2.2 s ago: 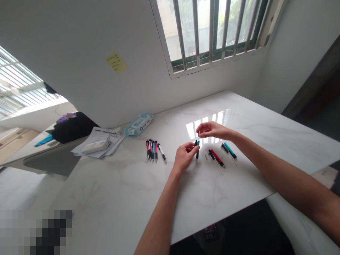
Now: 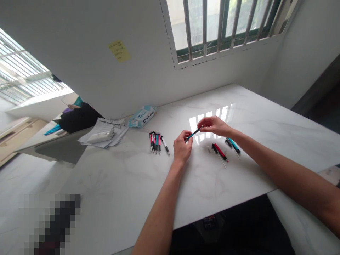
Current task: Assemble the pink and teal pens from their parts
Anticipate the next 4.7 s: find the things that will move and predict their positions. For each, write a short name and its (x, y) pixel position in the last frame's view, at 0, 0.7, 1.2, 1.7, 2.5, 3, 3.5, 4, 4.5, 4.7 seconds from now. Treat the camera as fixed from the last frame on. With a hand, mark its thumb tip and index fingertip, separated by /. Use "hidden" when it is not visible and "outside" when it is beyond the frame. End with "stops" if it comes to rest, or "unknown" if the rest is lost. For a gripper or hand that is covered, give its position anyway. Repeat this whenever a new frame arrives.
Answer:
teal pen: (191, 135) (191, 137) (192, 137) (192, 137) (191, 138) (192, 138) (191, 137) (184, 138) (167, 139) (167, 139)
left hand: (191, 138)/(193, 136) (193, 136)/(194, 136) (194, 137)/(195, 136) (194, 137)/(194, 136) (194, 138)/(195, 137) (194, 139)/(195, 136) (193, 139)/(194, 136) (188, 133)/(190, 131) (195, 136)/(196, 136) (203, 138)/(202, 136)
right hand: (199, 131)/(198, 127) (199, 133)/(198, 131) (197, 131)/(201, 135) (198, 132)/(200, 134) (199, 135)/(199, 135) (199, 135)/(200, 135) (198, 135)/(200, 137) (189, 140)/(191, 141) (183, 130)/(185, 131) (190, 123)/(192, 124)

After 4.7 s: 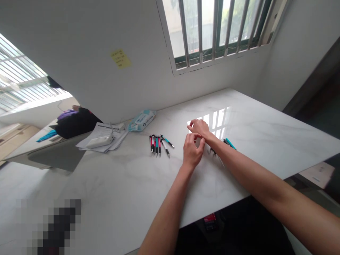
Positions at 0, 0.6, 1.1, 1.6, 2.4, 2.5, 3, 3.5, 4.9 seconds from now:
left hand: (202, 139)/(201, 137) (215, 145)/(214, 139) (213, 145)/(213, 137) (222, 151)/(225, 143) (217, 149)/(219, 138) (216, 149)/(216, 137) (213, 149)/(217, 136) (218, 153)/(226, 152) (197, 137)/(193, 137)
right hand: (190, 126)/(191, 127) (196, 123)/(197, 124) (198, 123)/(199, 123) (202, 123)/(203, 124) (202, 125)/(202, 126) (201, 126)/(202, 126) (201, 126)/(202, 126) (201, 120)/(204, 121) (208, 141)/(200, 134)

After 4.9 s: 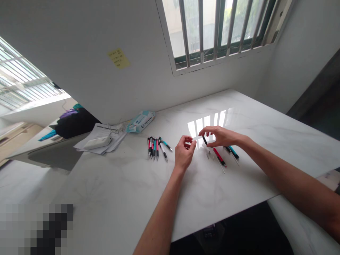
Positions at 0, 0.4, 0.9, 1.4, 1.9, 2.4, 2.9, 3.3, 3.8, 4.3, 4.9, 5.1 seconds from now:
black pen top with clip: (205, 140) (195, 141) (192, 140) (196, 143) (195, 143) (195, 142) (195, 142) (195, 141) (192, 139) (183, 137) (185, 137) (187, 137)
left hand: (196, 141)/(192, 142) (197, 143)/(194, 142) (195, 143)/(195, 139) (200, 144)/(199, 143) (199, 144)/(197, 143) (198, 143)/(196, 142) (199, 143)/(196, 141) (199, 142)/(197, 141) (196, 140)/(195, 139) (188, 136)/(188, 141) (191, 137)/(190, 140) (191, 137)/(191, 140)
right hand: (208, 146)/(200, 138) (203, 153)/(197, 141) (203, 145)/(202, 143) (201, 142)/(200, 139) (200, 143)/(199, 139) (201, 143)/(198, 140) (200, 140)/(202, 143) (200, 141)/(202, 143) (199, 144)/(202, 146) (225, 167)/(205, 146) (223, 168)/(212, 153) (222, 163)/(211, 153)

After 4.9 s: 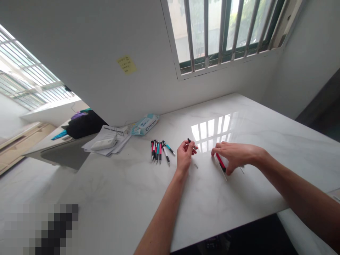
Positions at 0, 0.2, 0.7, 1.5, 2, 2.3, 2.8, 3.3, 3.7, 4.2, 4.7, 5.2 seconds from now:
pink pen barrel: (221, 163) (220, 161) (203, 148) (197, 146) (201, 147) (206, 150) (205, 150) (208, 153) (207, 152) (205, 151) (201, 147) (198, 147)
black pen top with clip: (189, 141) (190, 141) (198, 144) (193, 141) (198, 143) (204, 146) (201, 144) (205, 147) (202, 146) (201, 145) (198, 143) (194, 143)
thin ink refill: (224, 174) (224, 174) (224, 174) (224, 174) (224, 174) (224, 174) (224, 174) (224, 174) (224, 174) (224, 174) (224, 174) (212, 175)
left hand: (195, 141)/(194, 145) (195, 142)/(195, 145) (204, 147)/(202, 149) (199, 144)/(197, 143) (202, 146)/(201, 144) (208, 150)/(207, 149) (206, 149)/(206, 147) (209, 151)/(211, 149) (208, 149)/(208, 148) (207, 149)/(206, 146) (203, 146)/(202, 143) (201, 145)/(199, 142)
right hand: (228, 175)/(216, 159) (227, 169)/(215, 158) (208, 156)/(196, 143) (217, 164)/(218, 166) (209, 142)/(207, 145) (207, 136)/(204, 135) (205, 140)/(202, 141) (205, 140)/(201, 141) (205, 142)/(203, 142) (205, 141)/(206, 138) (214, 154)/(214, 153) (219, 164)/(219, 164)

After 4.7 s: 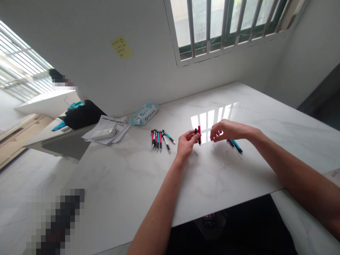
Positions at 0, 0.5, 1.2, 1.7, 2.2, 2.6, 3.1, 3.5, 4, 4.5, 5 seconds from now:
pink pen barrel: (199, 135) (197, 135) (199, 134) (198, 134) (197, 132) (198, 132) (199, 133) (199, 134) (191, 128) (189, 129) (193, 132)
black pen top with clip: (196, 131) (193, 131) (196, 133) (195, 133) (194, 132) (195, 132) (196, 132) (196, 132) (186, 128) (185, 128) (190, 131)
thin ink refill: (219, 156) (210, 157) (210, 119) (208, 122) (210, 119) (206, 127) (208, 125) (206, 126) (188, 116) (191, 116) (203, 120)
small gray pen part: (196, 154) (196, 154) (196, 154) (196, 154) (196, 154) (196, 154) (196, 154) (196, 154) (198, 147) (199, 141) (201, 136)
left hand: (201, 134)/(200, 132) (199, 133)/(197, 131) (200, 135)/(199, 133) (201, 134)/(200, 132) (199, 133)/(197, 131) (200, 133)/(199, 131) (201, 134)/(199, 131) (202, 134)/(200, 132) (192, 129)/(190, 128) (191, 130)/(188, 128) (196, 133)/(193, 131)
right hand: (212, 142)/(212, 141) (216, 151)/(216, 152) (213, 115)/(211, 114) (211, 116)/(209, 118) (215, 111)/(212, 114) (208, 121)/(206, 124) (210, 117)/(209, 120) (209, 120)/(207, 122) (205, 149)/(193, 152) (198, 152)/(197, 155) (202, 137)/(199, 138)

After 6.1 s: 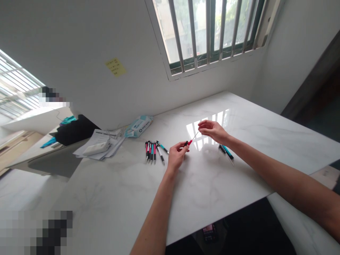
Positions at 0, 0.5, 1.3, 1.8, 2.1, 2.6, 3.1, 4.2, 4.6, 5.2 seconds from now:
black pen top with clip: (186, 143) (189, 144) (192, 143) (202, 122) (202, 128) (198, 133) (196, 140) (194, 144) (196, 141) (194, 143)
left hand: (191, 145)/(190, 143) (195, 146)/(193, 143) (197, 147)/(196, 144) (190, 147)/(190, 145) (183, 147)/(185, 144) (185, 148)/(186, 145) (188, 150)/(192, 146) (193, 146)/(194, 146) stops
right hand: (200, 131)/(199, 126) (195, 139)/(196, 136) (193, 144)/(194, 142) (203, 122)/(201, 121) (201, 130)/(198, 126) (199, 134)/(196, 130) (196, 142)/(194, 139) (195, 144)/(195, 142) (198, 141)/(196, 140) (196, 142)/(197, 143)

